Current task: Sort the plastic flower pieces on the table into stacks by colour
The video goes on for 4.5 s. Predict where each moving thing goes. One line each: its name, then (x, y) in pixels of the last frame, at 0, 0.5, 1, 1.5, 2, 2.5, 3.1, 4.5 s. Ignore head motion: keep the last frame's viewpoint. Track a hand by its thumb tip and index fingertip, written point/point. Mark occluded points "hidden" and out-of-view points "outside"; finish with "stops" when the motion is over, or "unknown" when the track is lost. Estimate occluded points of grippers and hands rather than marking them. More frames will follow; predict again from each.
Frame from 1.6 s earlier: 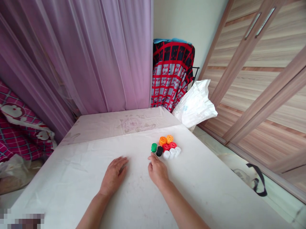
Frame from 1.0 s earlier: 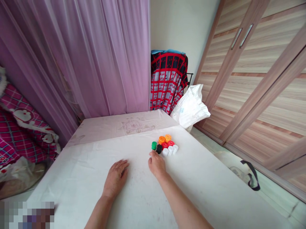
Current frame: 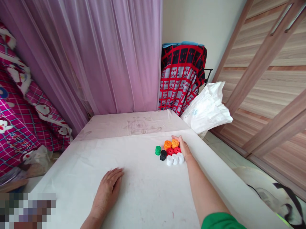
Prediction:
bunch of coloured plastic flower pieces: (170, 152) (144, 163) (135, 173) (135, 176) (128, 180) (129, 178) (123, 169) (126, 177)
left hand: (121, 179)/(124, 174) (122, 177)/(119, 162) (111, 170)/(107, 161) (121, 165)/(117, 155) (126, 184)/(125, 163) (142, 165)/(139, 151) (120, 172)/(120, 161) (130, 205)/(130, 171)
right hand: (178, 136)/(171, 137) (138, 151)/(135, 149) (111, 176)/(110, 163) (157, 155)/(160, 148) (133, 158)/(131, 151) (147, 169)/(147, 159) (135, 171)/(133, 166) (137, 153)/(135, 145)

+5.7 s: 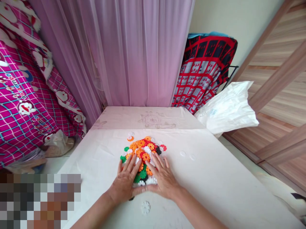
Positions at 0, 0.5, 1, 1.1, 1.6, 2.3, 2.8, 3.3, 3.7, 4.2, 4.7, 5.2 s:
bunch of coloured plastic flower pieces: (143, 159) (144, 160) (142, 159) (142, 159) (142, 150) (142, 148) (140, 147) (137, 146) (139, 149) stops
white plastic flower piece: hidden hidden hidden hidden hidden hidden hidden hidden hidden (167, 166) (154, 174) (152, 175)
left hand: (143, 189)/(141, 160) (134, 140)/(131, 134) (146, 211)/(143, 171) (147, 206)/(143, 171) (142, 162)/(137, 146) (147, 161)/(141, 148) (134, 150)/(130, 144) (134, 159)/(130, 150) (138, 169)/(138, 163) (123, 166)/(127, 163) (116, 166)/(119, 162) (111, 160)/(113, 156)
right hand: (147, 185)/(146, 161) (179, 152)/(182, 146) (154, 184)/(155, 161) (153, 195)/(153, 166) (154, 156)/(154, 146) (155, 159)/(159, 149) (151, 147)/(155, 140) (146, 161)/(139, 156) (149, 172)/(143, 164) (170, 168)/(165, 167) (156, 179)/(151, 178) (154, 178)/(153, 175)

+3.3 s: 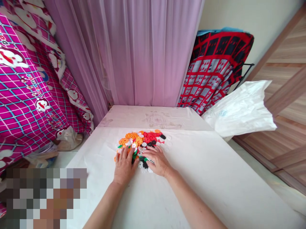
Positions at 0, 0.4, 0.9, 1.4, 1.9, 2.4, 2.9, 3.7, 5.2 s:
white plastic flower piece: hidden hidden (171, 167) (156, 174) (155, 174) (156, 176) (156, 176) (148, 175) (148, 174)
left hand: (137, 158)/(133, 148) (141, 167)/(141, 162) (127, 163)/(130, 161) (120, 163)/(122, 160) (115, 157)/(118, 153) (116, 158)/(119, 153) (117, 158)/(120, 154) stops
right hand: (149, 160)/(142, 155) (152, 172)/(146, 163) (174, 169)/(168, 167) (159, 179)/(153, 177) (156, 178)/(156, 175) (174, 166)/(175, 164) (159, 178)/(158, 175) (159, 169)/(157, 162) (149, 178)/(149, 174)

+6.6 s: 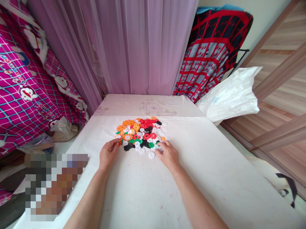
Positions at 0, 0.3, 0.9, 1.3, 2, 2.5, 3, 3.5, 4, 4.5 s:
white plastic flower piece: (159, 148) (158, 148) (158, 147) (155, 152) (152, 154) (152, 155) (152, 155) (152, 155) hidden hidden
white plastic flower piece: hidden hidden hidden hidden hidden (162, 150) (161, 149) (158, 150) (152, 153) (152, 153)
right hand: (157, 150)/(157, 144) (157, 149)/(157, 146) (157, 149)/(157, 146) (156, 155)/(156, 152) (152, 157)/(153, 153) (164, 150)/(164, 149) (162, 151)/(162, 149) (158, 153)/(159, 150) (153, 156)/(153, 153) (152, 157)/(152, 153)

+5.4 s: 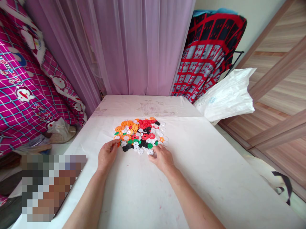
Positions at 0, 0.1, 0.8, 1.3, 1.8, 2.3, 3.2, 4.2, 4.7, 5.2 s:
white plastic flower piece: hidden hidden (160, 144) (150, 152) (150, 152) (151, 152) hidden hidden hidden hidden
white plastic flower piece: hidden hidden hidden hidden hidden (167, 143) (152, 150) (151, 151) (150, 152) hidden
white plastic flower piece: hidden hidden hidden hidden hidden hidden hidden hidden (165, 146) (151, 150)
right hand: (150, 155)/(152, 152) (151, 154)/(152, 151) (159, 148)/(159, 144) (151, 155)/(151, 150) (152, 155)/(151, 151) (167, 145)/(169, 142) (154, 152)/(154, 149) (154, 152)/(155, 149) (166, 148)/(166, 145) (152, 153)/(152, 150)

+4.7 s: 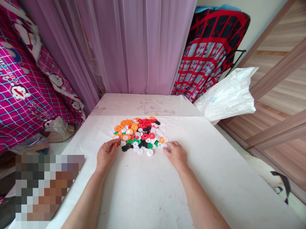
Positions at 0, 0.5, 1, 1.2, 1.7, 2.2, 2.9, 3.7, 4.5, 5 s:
white plastic flower piece: (165, 146) (151, 150) (150, 151) (150, 151) (150, 152) (150, 152) (150, 152) hidden hidden hidden
white plastic flower piece: hidden hidden hidden hidden (160, 146) (161, 145) (156, 147) (150, 151) stops
right hand: (166, 148)/(165, 145) (152, 153)/(152, 150) (150, 154)/(152, 150) (151, 154)/(152, 151) (158, 149)/(159, 146) (161, 147)/(161, 144) (156, 150)/(157, 146) (150, 154)/(152, 151) (159, 140)/(158, 135) (157, 142)/(158, 139)

